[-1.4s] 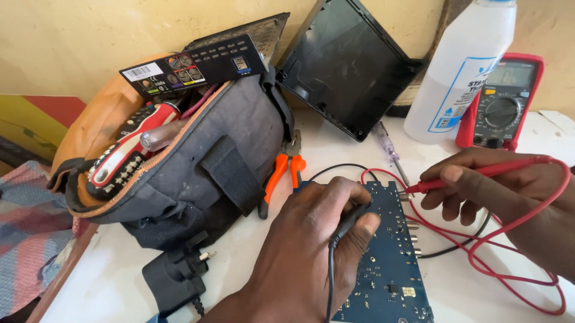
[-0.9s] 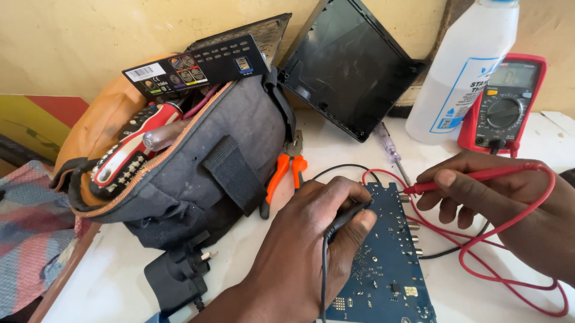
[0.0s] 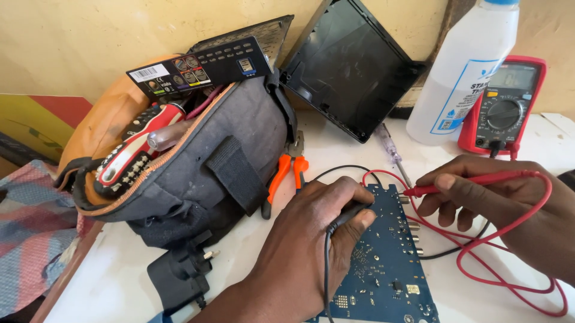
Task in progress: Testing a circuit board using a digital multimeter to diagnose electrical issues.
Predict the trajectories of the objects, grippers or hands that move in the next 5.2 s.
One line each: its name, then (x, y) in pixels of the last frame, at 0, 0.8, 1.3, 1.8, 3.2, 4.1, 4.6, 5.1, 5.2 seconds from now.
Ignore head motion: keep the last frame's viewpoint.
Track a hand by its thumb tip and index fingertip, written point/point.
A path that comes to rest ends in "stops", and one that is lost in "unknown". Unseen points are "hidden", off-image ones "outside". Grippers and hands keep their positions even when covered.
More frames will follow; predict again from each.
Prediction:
red multimeter probe: (472, 181) (473, 183) (473, 183) (474, 181) (446, 185) (446, 185) (445, 185) stops
right hand: (437, 175)/(418, 195) (437, 175)/(418, 194) (437, 177)/(417, 196) (439, 175)/(418, 193) (422, 182)/(402, 187) (423, 179)/(397, 187) (423, 178)/(398, 186) (421, 182)/(398, 190) (419, 188)/(400, 189)

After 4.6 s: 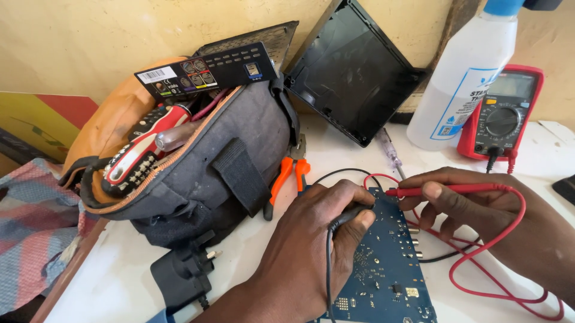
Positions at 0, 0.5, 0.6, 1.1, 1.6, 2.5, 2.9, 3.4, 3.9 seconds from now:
blue circuit board: (381, 260) (381, 260) (381, 260) (381, 260) (370, 260) (395, 250) (419, 230) (397, 193) (377, 210)
red multimeter probe: (446, 189) (446, 190) (445, 193) (467, 215) (491, 188) (467, 190) (446, 191) stops
black multimeter probe: (349, 215) (348, 215) (348, 216) (383, 240) (466, 226) hidden hidden hidden hidden
left hand: (373, 211)/(373, 205) (373, 211)/(373, 205) (373, 213)/(373, 205) (417, 246)/(420, 223) (369, 220)/(354, 187) (397, 220)/(397, 176) (417, 229)/(414, 202) (365, 234)/(398, 233) (427, 285)/(457, 276)
right hand: (423, 182)/(399, 190) (421, 187)/(399, 194) (420, 192)/(401, 193) (419, 230)/(397, 216) (486, 208)/(462, 201) (425, 232)/(405, 209) (453, 247)/(435, 207) (459, 218)/(447, 215) (441, 265)/(478, 240)

